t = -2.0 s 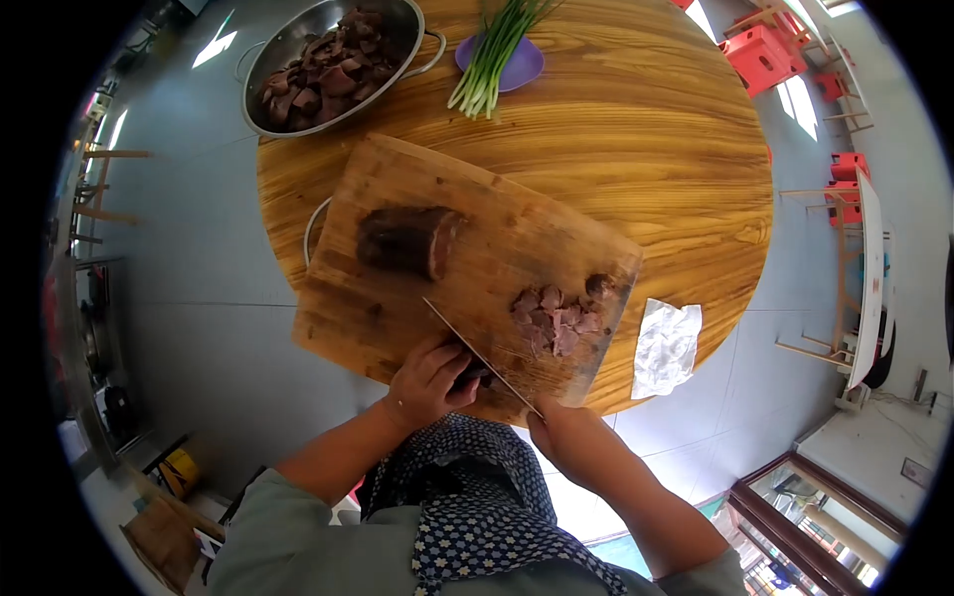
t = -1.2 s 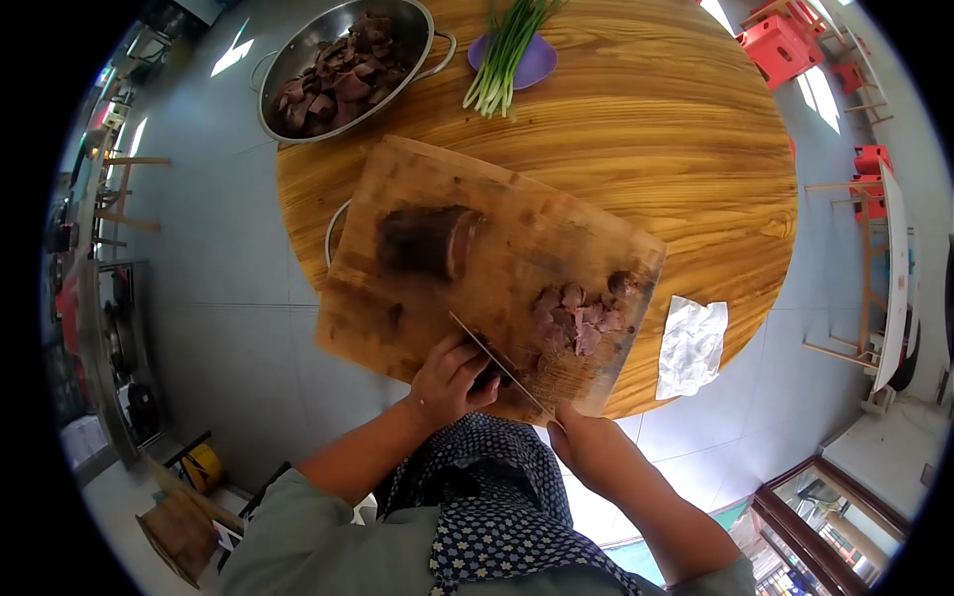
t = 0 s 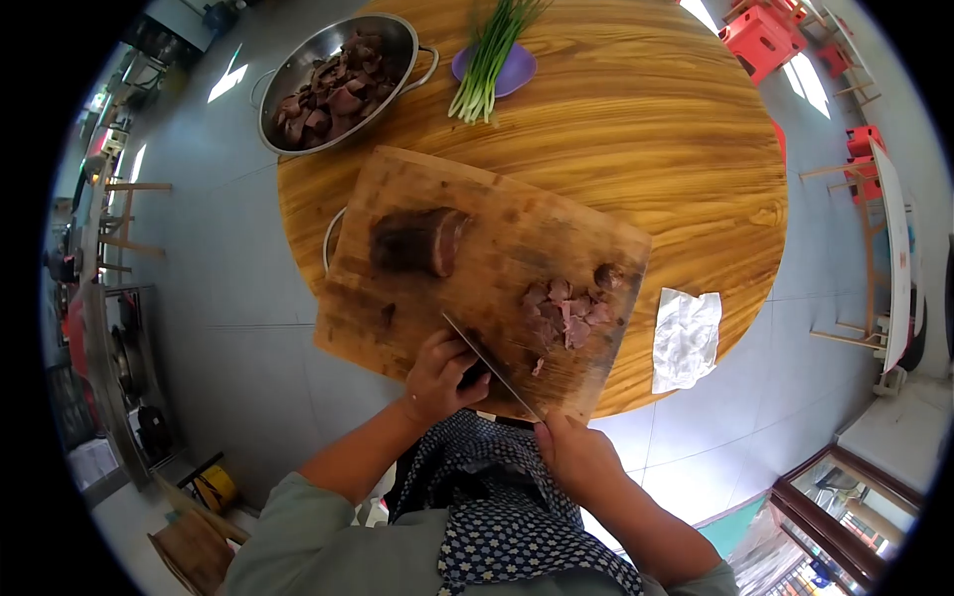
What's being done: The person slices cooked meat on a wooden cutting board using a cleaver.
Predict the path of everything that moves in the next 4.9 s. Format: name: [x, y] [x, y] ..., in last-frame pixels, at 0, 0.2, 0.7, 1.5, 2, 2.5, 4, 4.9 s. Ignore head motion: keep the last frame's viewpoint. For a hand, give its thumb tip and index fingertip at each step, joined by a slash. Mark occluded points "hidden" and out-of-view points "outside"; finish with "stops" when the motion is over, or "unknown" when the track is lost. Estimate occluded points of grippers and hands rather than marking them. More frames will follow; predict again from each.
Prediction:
cleaver: [501, 375] [502, 366] [491, 368] [527, 377] [508, 341] [523, 368] [491, 350] [480, 338]
right hand: [536, 431]/[551, 429] [536, 412]/[549, 411] [527, 414]/[541, 410] [557, 422]/[573, 429] [540, 381]/[553, 382] [556, 429]/[571, 432] [529, 397]/[545, 399] [511, 381]/[528, 381]

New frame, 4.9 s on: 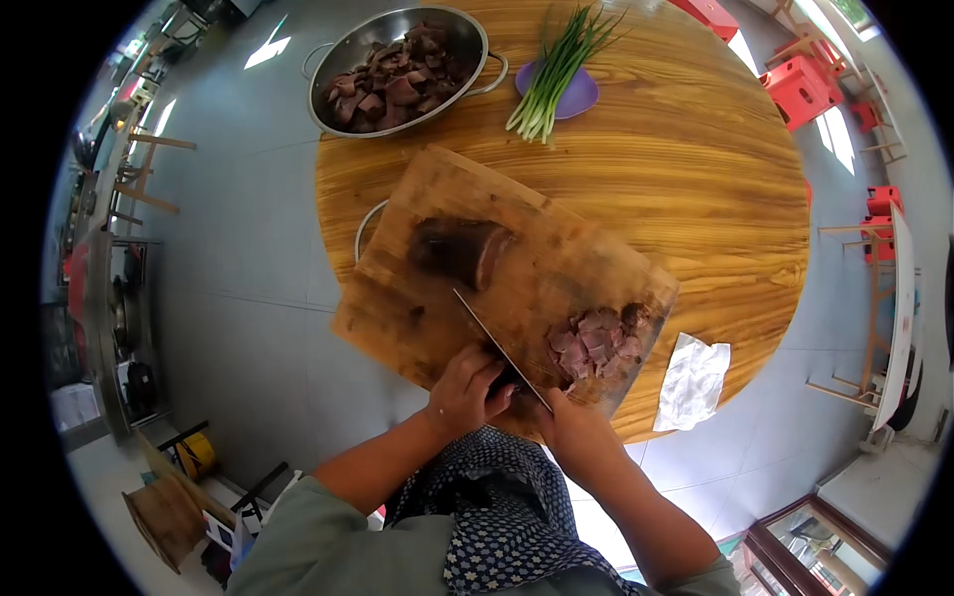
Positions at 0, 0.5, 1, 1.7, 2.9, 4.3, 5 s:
cleaver: [511, 362] [517, 375] [512, 377] [624, 411] [546, 400] [544, 384] [580, 322]
left hand: [510, 383]/[503, 359] [503, 387]/[499, 366] [505, 386]/[500, 366] [509, 378]/[510, 358] [514, 372]/[519, 355] [517, 366]/[521, 352] [513, 354]/[516, 341]
right hand: [537, 408]/[552, 409] [537, 425]/[549, 422] [535, 424]/[550, 425] [603, 473]/[613, 476] [557, 461]/[560, 457] [558, 440]/[565, 443] [593, 374]/[586, 380]

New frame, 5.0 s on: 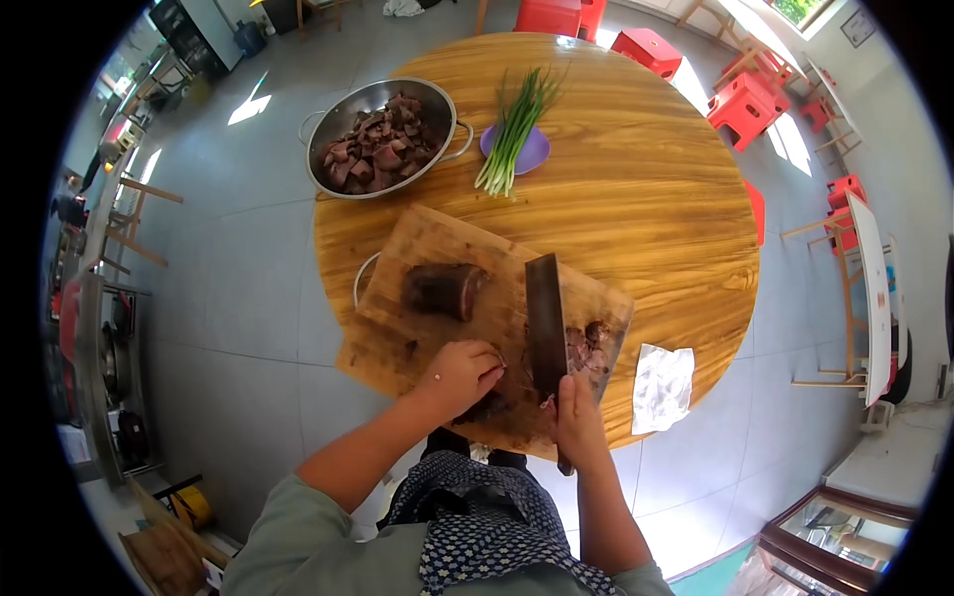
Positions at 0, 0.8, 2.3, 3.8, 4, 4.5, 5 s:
cleaver: [549, 338] [609, 409] [576, 441] [564, 422] [577, 425] [552, 433] [573, 403]
left hand: [496, 371]/[497, 359] [536, 386]/[546, 366] [515, 368]/[518, 351] [519, 401]/[528, 388] [533, 343]/[542, 328] [499, 364]/[492, 347] [518, 380]/[512, 363]
right hand: [565, 379]/[561, 387] [617, 455]/[602, 469] [593, 483]/[587, 497] [581, 468]/[580, 476] [589, 474]/[585, 487] [577, 475]/[582, 482] [591, 459]/[589, 466]

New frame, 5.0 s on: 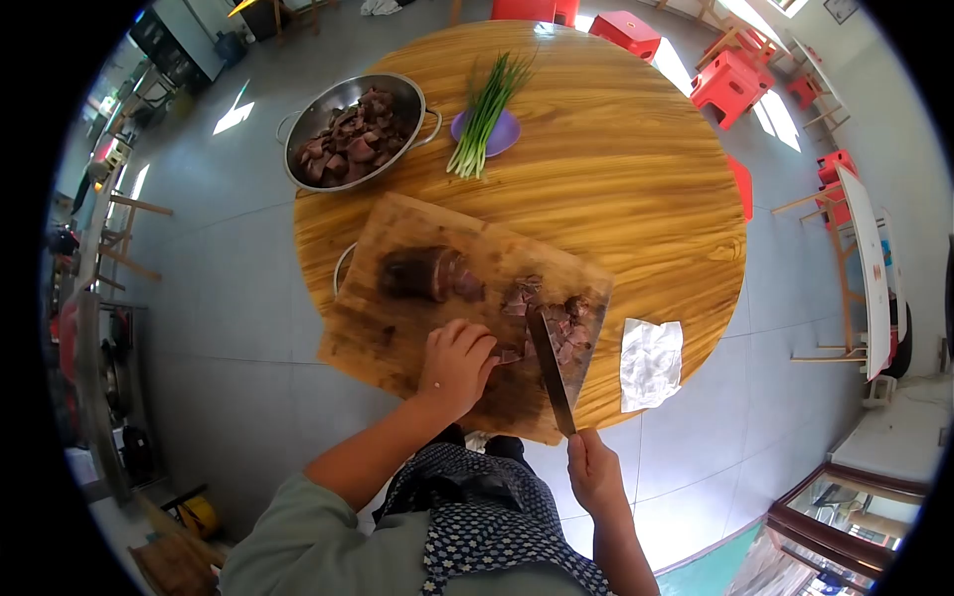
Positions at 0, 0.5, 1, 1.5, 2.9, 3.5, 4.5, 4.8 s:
cleaver: [553, 380] [516, 395] [514, 330] [607, 389] [515, 376] [494, 319] [623, 389] [621, 387]
left hand: [494, 359]/[488, 341] [494, 383]/[496, 365] [496, 381]/[496, 365] [532, 332]/[543, 317] [485, 363]/[486, 343] [484, 356]/[487, 339] [511, 318]/[520, 298] [533, 353]/[544, 339]
right hand: [574, 437]/[575, 445] [528, 449]/[533, 451] [538, 379]/[540, 392] [617, 440]/[602, 456] [541, 423]/[547, 427] [519, 360]/[529, 367] [636, 438]/[620, 456] [634, 436]/[620, 455]

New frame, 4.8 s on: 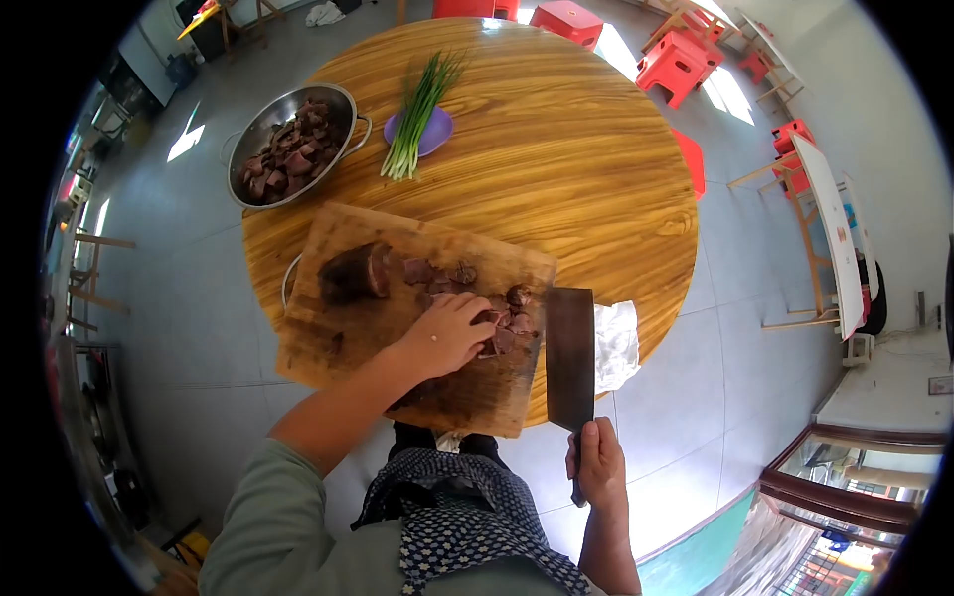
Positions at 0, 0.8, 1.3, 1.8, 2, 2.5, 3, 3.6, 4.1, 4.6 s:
cleaver: [571, 372] [563, 383] [559, 386] [540, 388] [542, 390] [560, 357] [502, 382] [488, 352] [528, 389] [501, 300]
pile of meat slices: [496, 326] [484, 329] [456, 313] [452, 311] [452, 309] [434, 297] [431, 297] [435, 320] stops
left hand: [478, 347]/[488, 332] [471, 333]/[477, 317] [488, 333]/[492, 317] [441, 321]/[438, 309] [429, 320]/[431, 304] [405, 328]/[400, 310] [417, 325]/[413, 306] [428, 345]/[421, 300] [361, 343]/[353, 334] [412, 363]/[403, 337]
right hand: [591, 421]/[579, 441] [580, 428]/[570, 448] [577, 431]/[570, 450] [565, 432]/[558, 450] [564, 433]/[560, 452] [569, 408]/[567, 419] [516, 435]/[524, 439] [512, 398]/[521, 399] [545, 437]/[544, 451] [511, 351]/[518, 358]

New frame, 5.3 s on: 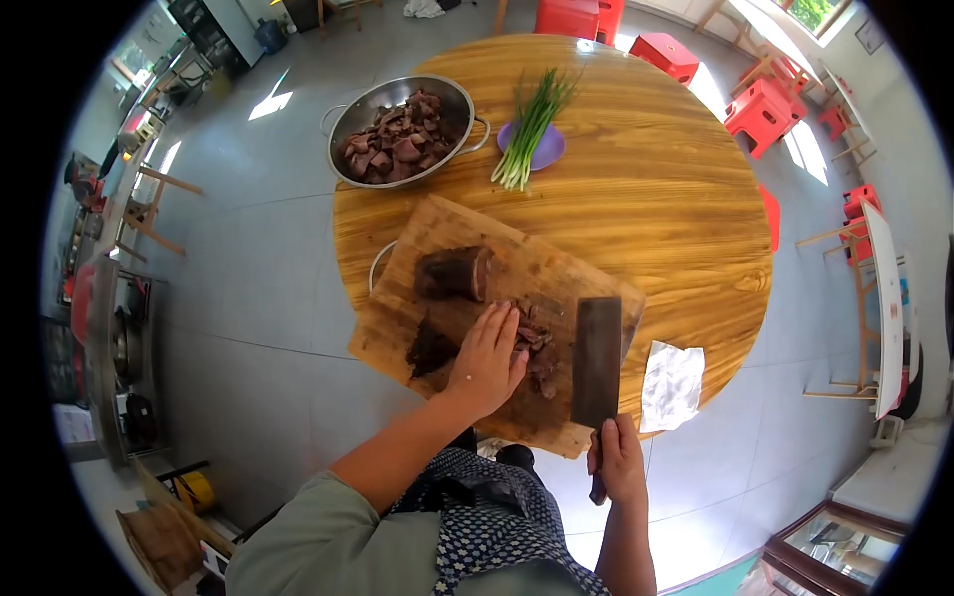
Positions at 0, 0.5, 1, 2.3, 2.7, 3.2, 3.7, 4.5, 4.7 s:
cleaver: [596, 375] [549, 374] [552, 344] [571, 352] [577, 350] [563, 354] [541, 371] [538, 382] [533, 378]
small dark chunk of cooked meat: [431, 350] [431, 350] [431, 350] [438, 344] [498, 374] [517, 352] [506, 359] stops
pile of meat slices: [529, 346] [531, 347] [556, 322] [398, 138] stops
left hand: [524, 355]/[518, 315] [537, 340]/[523, 297] [570, 345]/[555, 300] [445, 357]/[438, 326] [450, 364]/[453, 339] [484, 369]/[480, 339] [498, 357]/[490, 344] stops
right hand: [607, 421]/[601, 436] [550, 417]/[541, 426] [553, 396]/[543, 398] [573, 397]/[570, 410] [579, 392]/[582, 401] [570, 402]/[576, 411] [556, 430]/[565, 433] stops

